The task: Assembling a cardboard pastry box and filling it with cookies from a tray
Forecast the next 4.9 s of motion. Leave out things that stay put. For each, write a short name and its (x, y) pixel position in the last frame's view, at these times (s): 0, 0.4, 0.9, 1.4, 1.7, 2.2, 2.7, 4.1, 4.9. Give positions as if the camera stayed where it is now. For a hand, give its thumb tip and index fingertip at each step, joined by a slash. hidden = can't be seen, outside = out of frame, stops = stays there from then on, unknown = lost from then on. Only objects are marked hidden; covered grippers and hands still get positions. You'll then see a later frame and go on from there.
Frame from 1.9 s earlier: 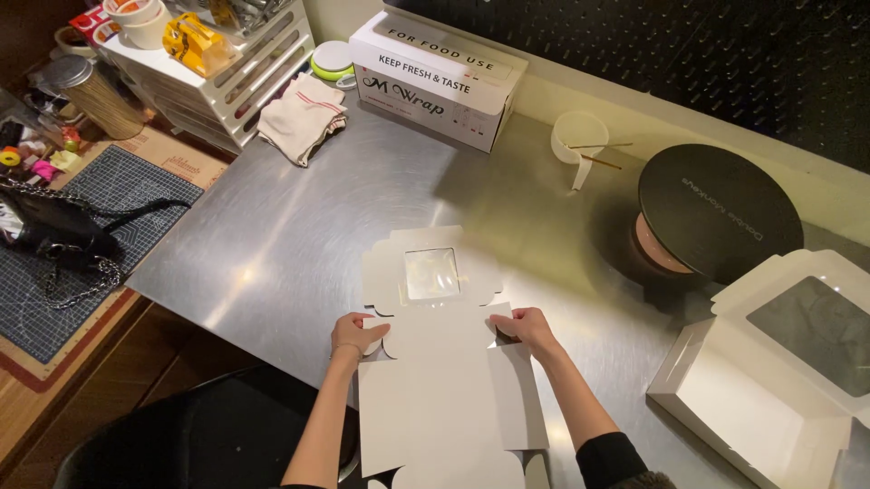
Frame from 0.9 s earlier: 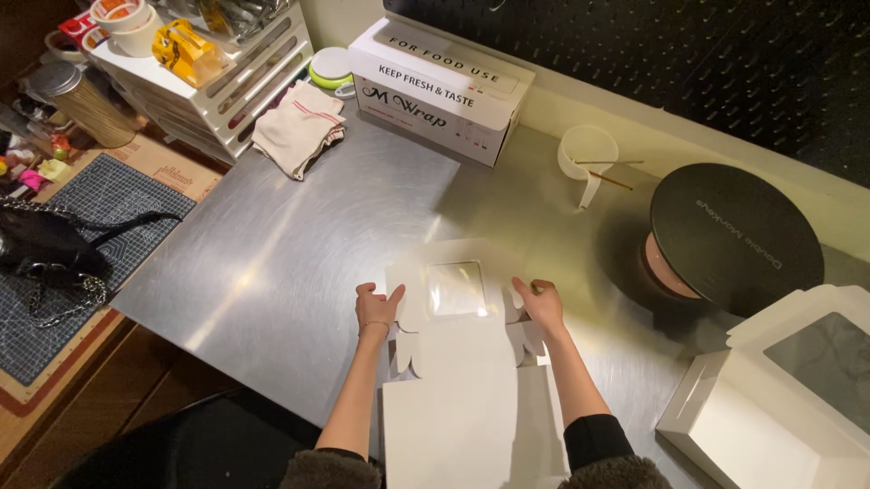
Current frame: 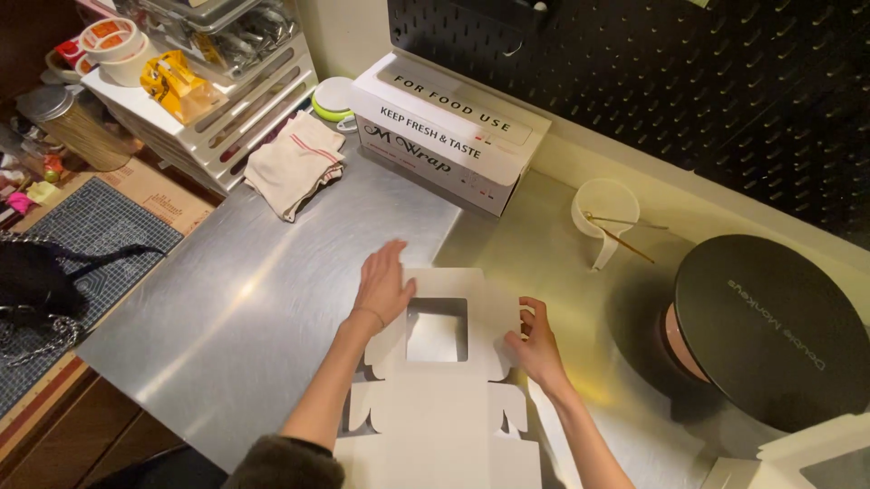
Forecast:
small white pastry box with square window: (438, 401) (459, 394) (457, 400) (458, 434) (464, 428) (457, 408) (455, 409) (435, 411) (433, 400)
left hand: (409, 289)/(404, 258) (449, 288)/(451, 280) (444, 291)/(437, 264) outside (385, 470)/(397, 455) (394, 339)/(389, 343) (398, 401)/(396, 404) (501, 440)/(489, 439) (476, 454)/(477, 431)
right hand: (513, 343)/(521, 306) (481, 287)/(481, 280) (499, 303)/(508, 280) outside (401, 446)/(407, 434) (406, 429)/(405, 434) (400, 445)/(399, 432) (517, 478)/(485, 461) (490, 390)/(493, 391)

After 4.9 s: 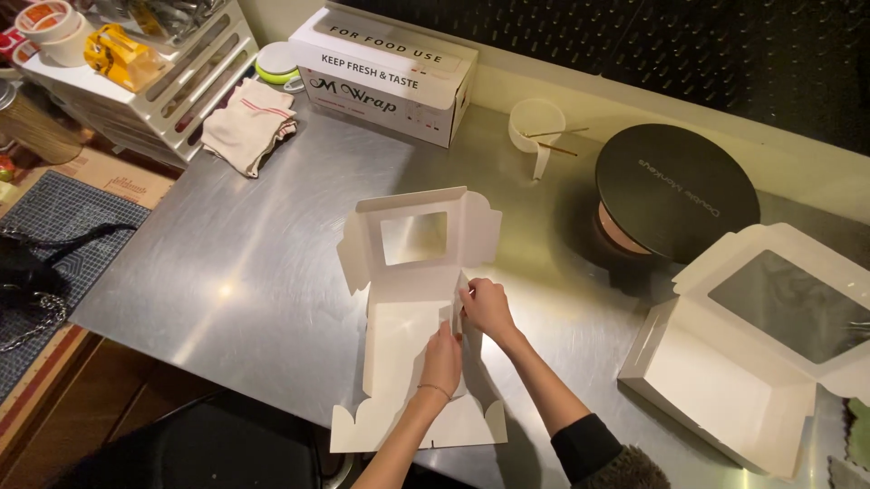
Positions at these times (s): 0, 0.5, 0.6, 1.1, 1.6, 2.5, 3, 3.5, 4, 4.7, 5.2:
small white pastry box with square window: (412, 315) (413, 331) (412, 318) (419, 321) (420, 316) (413, 309) (421, 308) (408, 314) (400, 297) (386, 272) (414, 291)
left hand: (454, 347)/(453, 330) (458, 321)/(462, 321) (457, 325)/(456, 313) (464, 336)/(460, 355) (465, 334)/(458, 355) (359, 390)/(354, 372) (358, 376)/(363, 363) (352, 401)/(359, 371) (357, 384)/(359, 362) (352, 318)/(327, 300) (357, 275)/(350, 267)
right hand: (459, 295)/(462, 298) (465, 320)/(463, 317) (479, 331)/(485, 324) (467, 423)/(472, 405) (480, 377)/(470, 376) (370, 362)/(360, 366) (369, 363)/(362, 365) (373, 357)/(361, 355) (371, 356)/(373, 367) (461, 290)/(460, 282) (463, 278)/(451, 285)

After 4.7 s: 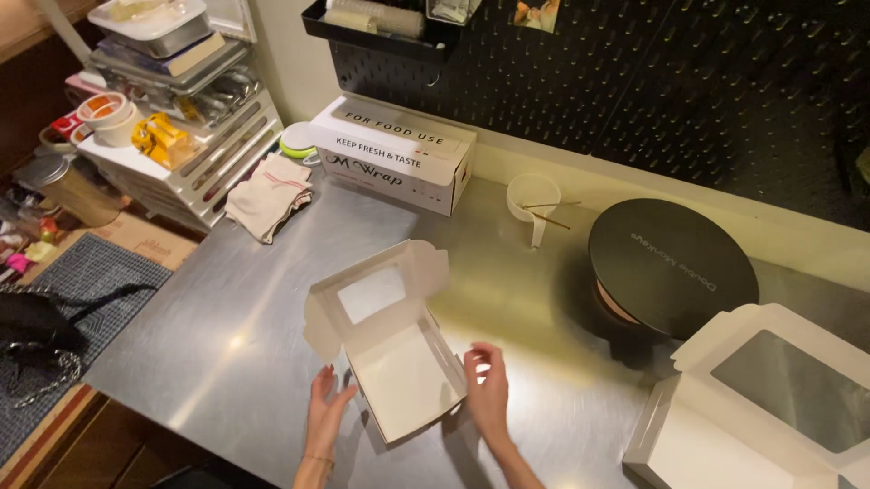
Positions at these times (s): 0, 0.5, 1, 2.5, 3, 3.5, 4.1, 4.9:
small white pastry box with square window: (390, 337) (417, 358) (442, 359) (432, 282) stops
plastic sleeve of white paper liners: hidden (345, 14) (345, 14) (345, 14) (345, 14) (391, 113) (501, 348) outside
left hand: (353, 384)/(332, 364) (361, 341)/(355, 331) (411, 334)/(397, 364) (436, 44)/(430, 19) (383, 14)/outside (347, 24)/(352, 19) (491, 318)/(505, 317) outside
right hand: (462, 358)/(462, 350) (465, 346)/(454, 352) (493, 354)/(505, 350) unknown

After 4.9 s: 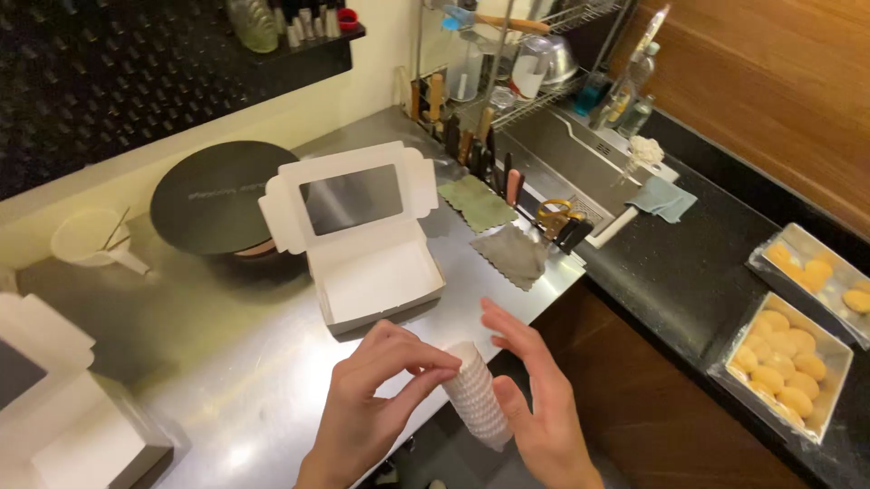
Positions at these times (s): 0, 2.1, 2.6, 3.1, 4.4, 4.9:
plastic sleeve of white paper liners: (476, 394) hidden hidden outside hidden hidden
metal tray full of cookies: (784, 367) hidden hidden outside outside outside
metal tray with a few cookies: (820, 278) hidden hidden outside outside outside
sheet of clear plastic wrap: (784, 367) hidden hidden outside outside outside
sheet of clear plastic wrap: (820, 278) hidden hidden outside outside outside

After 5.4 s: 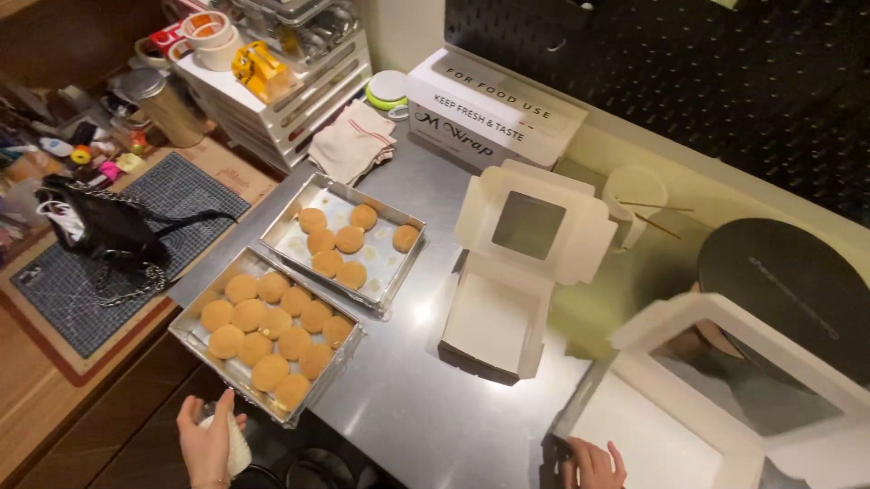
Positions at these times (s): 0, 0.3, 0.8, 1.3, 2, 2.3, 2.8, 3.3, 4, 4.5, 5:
large white pastry box with wide window: (700, 414) (625, 322) stops
plastic sleeve of white paper liners: (231, 446) (252, 407) (221, 322) (419, 370) outside outside outside outside stops
metal tray full of cookies: (268, 336) (280, 316) (295, 295) (295, 295) (295, 295) (295, 295) (295, 295) (295, 295) (301, 297) (275, 307) (275, 307)
sheet of clear plastic wrap: (268, 336) (280, 316) (295, 295) (295, 295) (295, 295) (295, 295) (295, 295) (295, 295) (302, 299) (254, 288) (247, 222)
small stack of white paper liners: hidden hidden hidden hidden hidden hidden (486, 402) (472, 389) (453, 387) stops
left hand: (232, 387)/(202, 391) (258, 364)/(251, 356) (172, 286)/(220, 271) (379, 350)/(398, 336) outside outside (479, 409)/(474, 411) (480, 413)/(474, 397) (311, 386)/(323, 385) (261, 316)/(269, 326) (176, 166)/(186, 162)
right hand: (577, 454)/(571, 438) (553, 402)/(548, 376) (268, 333)/(276, 300) (402, 393)/(427, 342) outside outside outside (721, 473)/(719, 452) (382, 306)/(374, 313) (388, 301)/(384, 305) (362, 309)/(365, 304)

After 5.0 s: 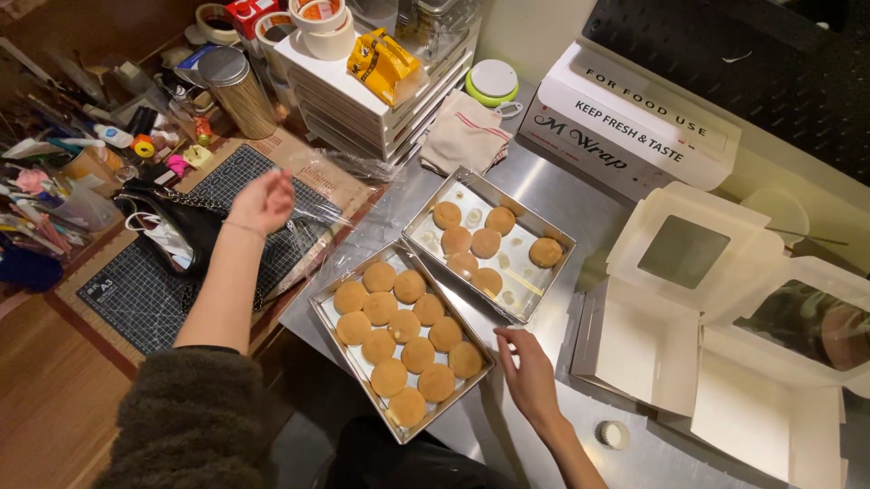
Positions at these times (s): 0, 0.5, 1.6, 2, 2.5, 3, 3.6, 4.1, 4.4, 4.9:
sheet of clear plastic wrap: (340, 231) (315, 242) (351, 245) stops
sheet of clear plastic wrap: (489, 244) (489, 244) (475, 245) (458, 209) (420, 186) stops
small stack of white paper liners: (613, 435) (609, 431) (552, 396) (529, 383) stops
single white paper liner: hidden hidden hidden (535, 401) (582, 361) (441, 349) (375, 349) (435, 307) (602, 358) (700, 432)
round golden cookie: (500, 220) (500, 220) (500, 220) (500, 220) (500, 220) (500, 220) (516, 224) (535, 228) (655, 369) (806, 459)
left hand: (281, 174)/(288, 168) (252, 246)/(258, 249) (521, 317)/(519, 324) (519, 151)/(521, 152) (349, 139)/(386, 141) (431, 341)/(438, 335) (370, 344)/(376, 335) (431, 300)/(431, 299) (604, 344)/(615, 343) (689, 411)/(685, 436)
right hand: (502, 344)/(497, 335) (617, 422)/(624, 421) (542, 389)/(543, 384) (539, 389)/(547, 395) (589, 354)/(585, 360) (479, 298)/(478, 279) (501, 244)/(477, 237) (517, 250)/(531, 219) (617, 382)/(644, 343) (758, 458)/(786, 426)

